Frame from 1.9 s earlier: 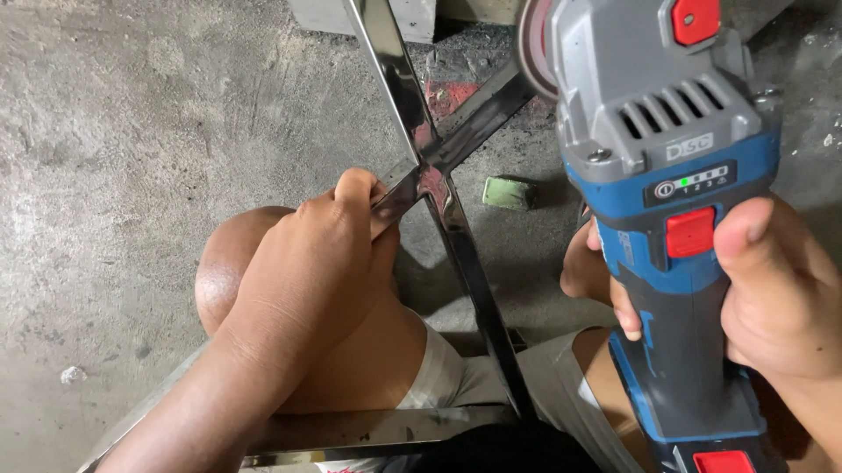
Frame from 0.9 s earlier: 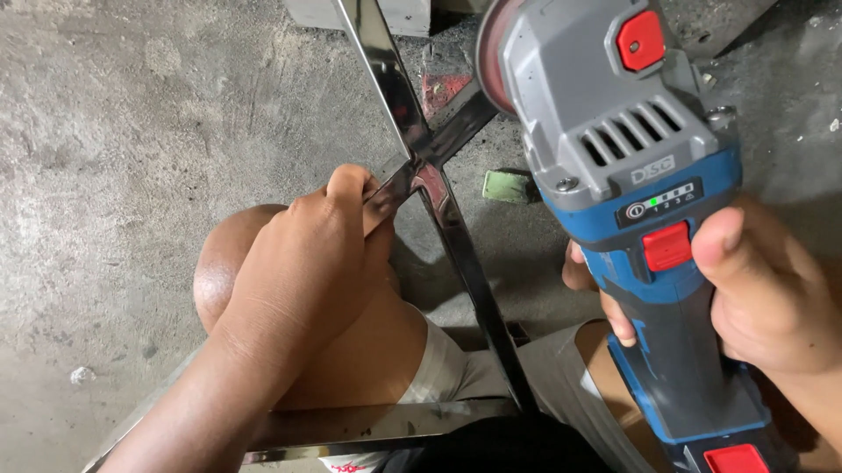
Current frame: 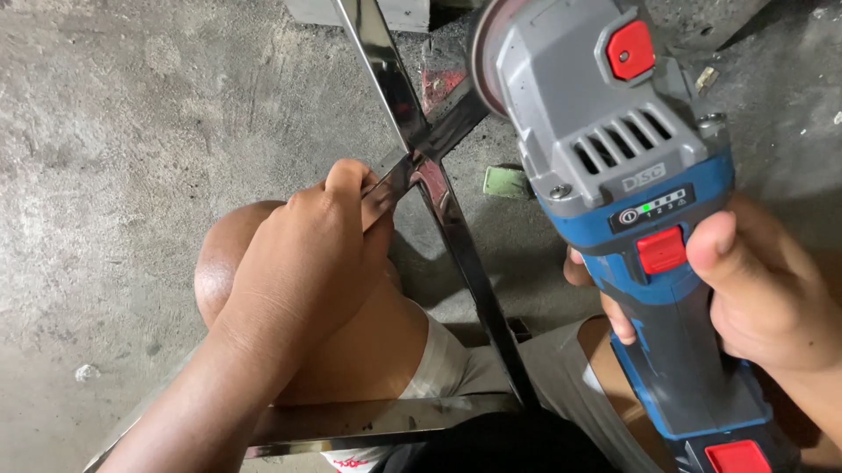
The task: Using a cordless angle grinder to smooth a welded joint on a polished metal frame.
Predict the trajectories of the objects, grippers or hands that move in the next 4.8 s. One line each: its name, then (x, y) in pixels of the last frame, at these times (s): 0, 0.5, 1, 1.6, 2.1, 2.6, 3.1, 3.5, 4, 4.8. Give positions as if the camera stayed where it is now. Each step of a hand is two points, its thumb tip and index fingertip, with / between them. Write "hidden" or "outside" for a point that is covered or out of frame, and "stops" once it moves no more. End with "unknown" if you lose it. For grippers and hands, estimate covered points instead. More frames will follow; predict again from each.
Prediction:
blue and grey cordless angle grinder: (642, 234) (684, 203) (662, 230) (657, 232) (673, 215) (639, 239) (671, 208) (639, 242) (679, 215) (669, 215)
right hand: (702, 237)/(617, 216) (764, 203)/(610, 228) (728, 225)/(607, 234) (725, 234)/(606, 225) (745, 211)/(609, 233) (700, 241)/(608, 220) (744, 209)/(612, 216) (701, 244)/(602, 209) (752, 216)/(615, 231) (743, 214)/(613, 210)

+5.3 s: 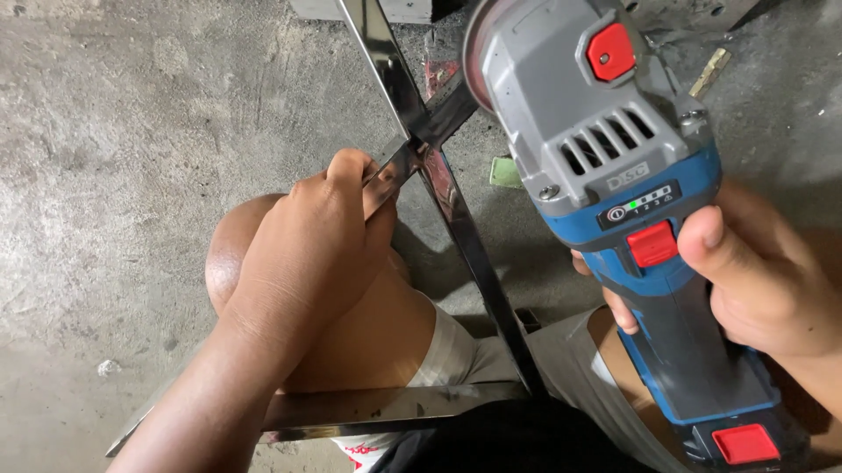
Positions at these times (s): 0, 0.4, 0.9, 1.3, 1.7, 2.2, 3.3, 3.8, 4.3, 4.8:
blue and grey cordless angle grinder: (635, 230) (668, 204) (636, 227) (672, 188) (638, 220) (702, 161) (671, 173) (626, 214) (673, 178) (633, 214)
right hand: (696, 231)/(608, 201) (738, 204)/(611, 203) (699, 229)/(605, 210) (749, 185)/(617, 182) (696, 216)/(602, 200) (800, 147)/(620, 144) (750, 165)/(599, 167) (689, 212)/(589, 199) (750, 171)/(618, 187) (687, 214)/(605, 186)

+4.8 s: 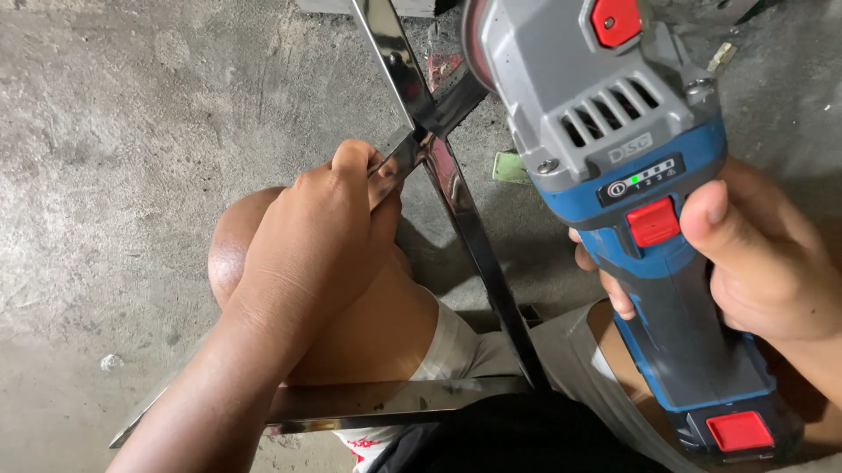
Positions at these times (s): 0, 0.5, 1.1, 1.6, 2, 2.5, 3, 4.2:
blue and grey cordless angle grinder: (637, 209) (677, 169) (634, 213) (689, 160) (632, 210) (670, 175) (628, 219) (660, 184)
right hand: (692, 209)/(608, 181) (752, 167)/(617, 178) (697, 209)/(600, 190) (774, 155)/(618, 180) (695, 211)/(603, 178) (743, 170)/(614, 169) (687, 220)/(606, 194) (728, 179)/(602, 166)

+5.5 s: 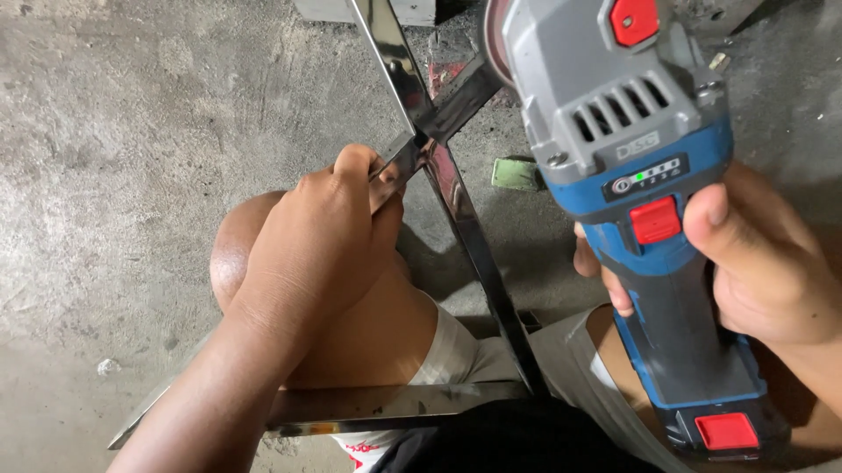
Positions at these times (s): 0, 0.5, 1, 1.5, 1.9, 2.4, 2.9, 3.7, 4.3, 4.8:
blue and grey cordless angle grinder: (641, 206) (662, 192) (622, 234) (676, 183) (631, 223) (668, 185) (630, 224) (662, 188) (675, 172) (634, 207)
right hand: (701, 209)/(602, 187) (728, 187)/(608, 172) (676, 237)/(607, 207) (748, 182)/(622, 182) (694, 228)/(614, 197) (739, 182)/(614, 173) (692, 227)/(609, 200) (731, 190)/(608, 160) (752, 168)/(617, 167) (690, 210)/(605, 170)

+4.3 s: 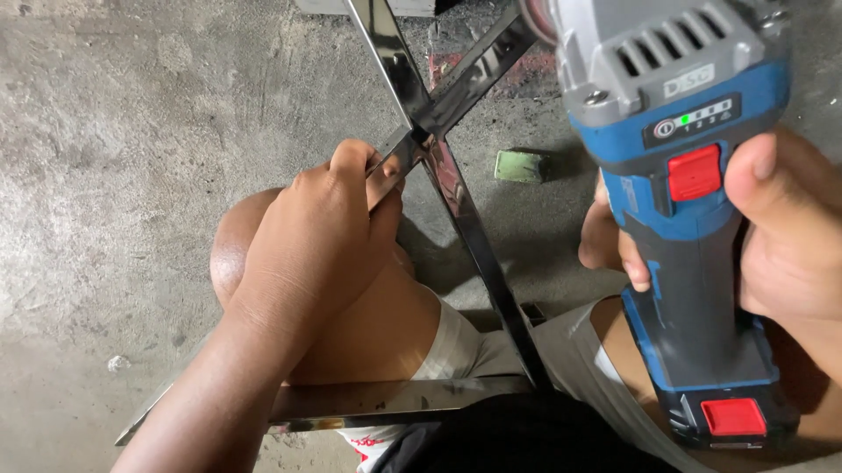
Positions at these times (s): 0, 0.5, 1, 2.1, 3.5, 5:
blue and grey cordless angle grinder: (678, 162) (636, 198) (670, 165) (666, 178) (725, 131) (662, 177)
right hand: (757, 155)/(618, 158) (693, 200)/(606, 161) (744, 156)/(612, 164) (736, 179)/(612, 147) (818, 102)/(655, 97) (722, 174)/(646, 165)

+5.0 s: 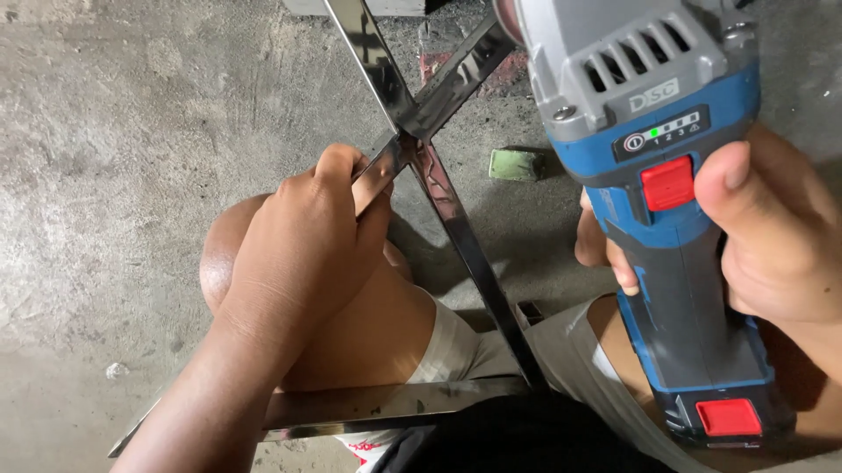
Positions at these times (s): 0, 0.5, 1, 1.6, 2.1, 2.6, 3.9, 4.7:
blue and grey cordless angle grinder: (654, 172) (718, 102) (680, 142) (685, 136) (718, 96) (670, 147) hidden (726, 110)
left hand: (377, 177)/(349, 195) (376, 179)/(348, 197) (375, 178)/(348, 202) (376, 176)/(347, 199) (370, 186)/(346, 197) (372, 184)/(347, 195) (368, 193)/(345, 200) (373, 191)/(348, 201)
right hand: (714, 167)/(638, 160) (813, 75)/(649, 61) (759, 126)/(616, 177) (767, 122)/(614, 165) (821, 62)/(647, 60) (750, 136)/(616, 156) unknown

